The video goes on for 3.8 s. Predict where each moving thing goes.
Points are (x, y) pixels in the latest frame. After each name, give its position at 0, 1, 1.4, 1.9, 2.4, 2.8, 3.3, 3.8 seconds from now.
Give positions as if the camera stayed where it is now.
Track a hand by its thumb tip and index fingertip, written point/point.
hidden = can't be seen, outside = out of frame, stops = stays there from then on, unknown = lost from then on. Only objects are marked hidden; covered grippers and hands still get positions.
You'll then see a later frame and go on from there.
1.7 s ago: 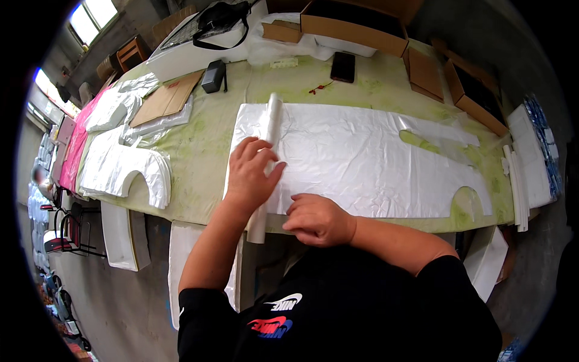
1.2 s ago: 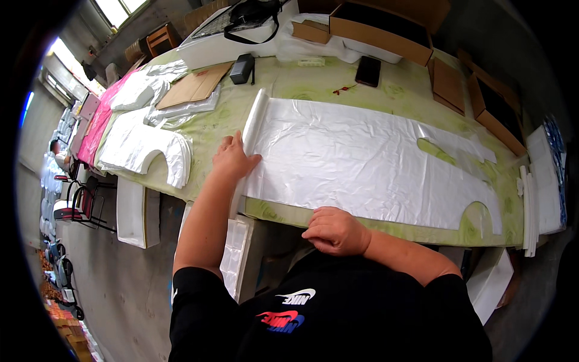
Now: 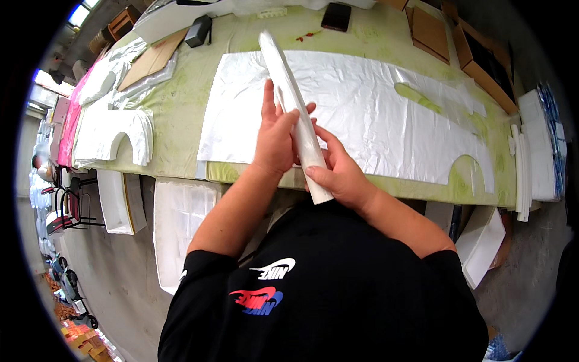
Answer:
long cream rolling tube: (295, 118) (328, 133) (344, 141) (358, 154) (379, 192) (390, 204) (402, 229) (435, 194)
thin white plastic apron: (291, 107) (322, 121) (332, 125) (341, 132) (336, 129) (344, 130) (350, 145) (356, 165)
left hand: (294, 111)/(267, 84) (300, 64)/(282, 51) (299, 72)/(295, 72) (299, 76)/(295, 76) (301, 78)/(295, 74) (298, 71)/(293, 60) (355, 189)/(362, 125) (350, 196)/(378, 152)
right hand: (307, 170)/(312, 129) (356, 199)/(347, 154) (371, 207)/(362, 161) (383, 222)/(383, 173) (418, 282)/(419, 252) (419, 285)/(422, 259) (424, 290)/(427, 265) (440, 260)/(445, 231)

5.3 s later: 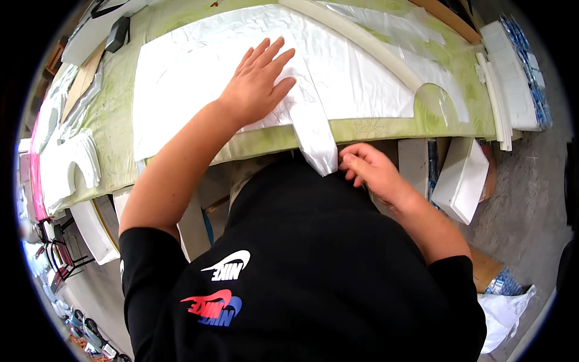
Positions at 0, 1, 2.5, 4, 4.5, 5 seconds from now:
thin white plastic apron: (303, 109) (306, 112) (319, 143) (308, 98) (312, 134) (321, 127)
left hand: (289, 81)/(291, 49) (333, 85)/(323, 47) (302, 145)/(318, 112) (318, 124)/(297, 71) (293, 154)/(316, 117) (299, 128)/(312, 115)
right hand: (343, 156)/(339, 154) (318, 149)/(314, 158) (346, 161)/(343, 137) (310, 86)/(316, 76) (326, 156)/(326, 143) (339, 143)/(335, 126)

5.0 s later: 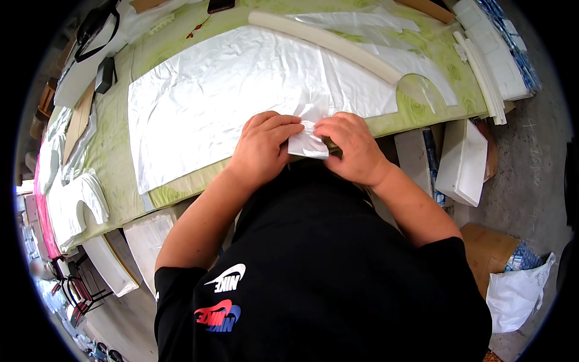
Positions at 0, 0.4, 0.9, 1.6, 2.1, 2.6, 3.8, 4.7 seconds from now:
long cream rolling tube: (330, 42) (330, 42) (330, 42) (330, 42) (330, 42) (330, 42) (330, 42) (331, 66)
thin white plastic apron: (308, 138) (311, 111) (315, 114) (278, 162) (259, 171) (166, 157) (129, 181) (113, 184)
left hand: (287, 143)/(298, 128) (291, 120)/(285, 118) (314, 131)/(318, 101) (272, 167)/(281, 174) (242, 166)/(249, 158) (164, 166)/(156, 147) (135, 169)/(134, 151) (121, 173)/(110, 156)
right hand: (328, 150)/(320, 135) (319, 126)/(329, 128) (323, 126)/(326, 112) (294, 164)/(282, 139) (265, 153)/(264, 132) (251, 159)/(238, 134) (254, 163)/(241, 154) (358, 124)/(359, 87)

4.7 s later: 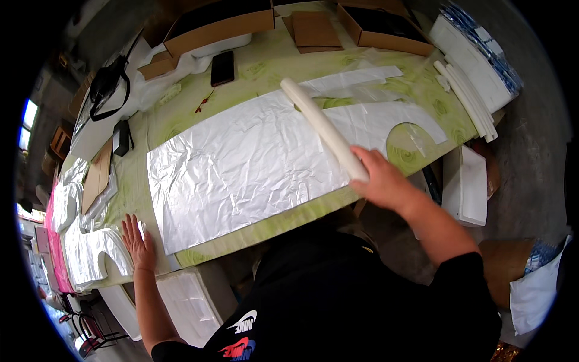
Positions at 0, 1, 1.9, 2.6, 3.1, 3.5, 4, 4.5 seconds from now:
long cream rolling tube: (327, 131) (305, 162) (305, 162) (305, 162) (299, 162) (287, 166) (267, 173) (266, 175)
thin white plastic apron: (289, 154) (321, 134) (325, 128) (293, 154) (301, 151) (297, 147) (291, 147) (299, 149)
left hand: (144, 231)/(133, 214) (367, 163)/(361, 158) (342, 102)/(338, 102) (258, 151)/(248, 124) (288, 176)/(282, 142) (289, 163)/(289, 149) (270, 193)/(265, 168) (266, 192)/(261, 170)
right hand: (356, 183)/(354, 148) (381, 199)/(382, 188) (351, 145)/(348, 118) (383, 147)/(382, 133) (315, 224)/(306, 205) (314, 191)/(308, 175) (272, 111)/(284, 97) (347, 106)/(354, 80)

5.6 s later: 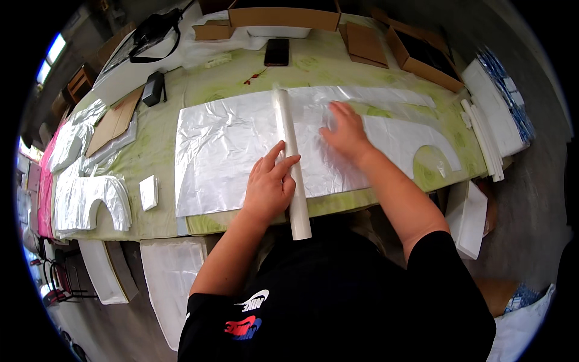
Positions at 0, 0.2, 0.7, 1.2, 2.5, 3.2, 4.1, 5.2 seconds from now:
long cream rolling tube: (292, 163) (286, 164) (268, 163) (227, 169) (200, 166) (193, 150) (263, 153) (264, 157)
thin white plastic apron: (312, 149) (283, 149) (261, 147) (222, 153) (201, 156) (192, 143) (258, 143) (259, 151)
left hand: (287, 176)/(296, 158) (265, 178)/(263, 159) (261, 145)/(271, 144) (232, 168)/(235, 147) (198, 162)/(195, 140) (202, 141)/(193, 131) (238, 126)/(240, 116) (232, 129)/(248, 126)
right hand: (320, 129)/(328, 103) (269, 172)/(262, 143) (262, 184)/(253, 178) (223, 233)/(214, 230) (233, 259)/(216, 255) (226, 225)/(209, 205) (295, 205)/(288, 164) (290, 211)/(287, 163)

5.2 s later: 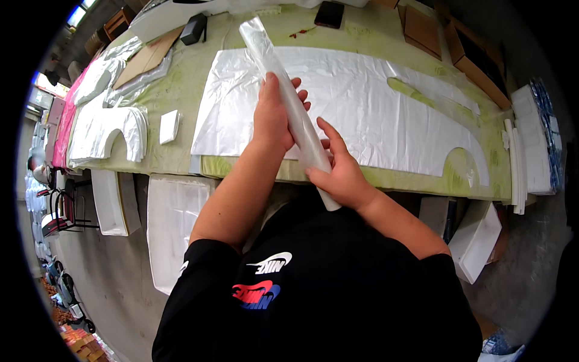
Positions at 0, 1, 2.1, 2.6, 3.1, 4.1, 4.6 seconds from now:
long cream rolling tube: (296, 113) (302, 108) (351, 146) (349, 142) (371, 172) (406, 179) (352, 109)
thin white plastic apron: (292, 104) (297, 98) (339, 124) (336, 123) (338, 127) (352, 122) (351, 130)
left hand: (268, 75)/(286, 77) (306, 65)/(284, 62) (305, 68)/(300, 65) (304, 73)/(301, 72) (308, 80)/(300, 75) (360, 141)/(371, 114) (335, 190)/(367, 164)
right hand: (309, 172)/(318, 123) (325, 146)/(331, 145) (368, 199)/(360, 173) (363, 193)/(369, 148) (396, 248)/(406, 211) (426, 239)/(436, 211) (397, 143)/(394, 115)

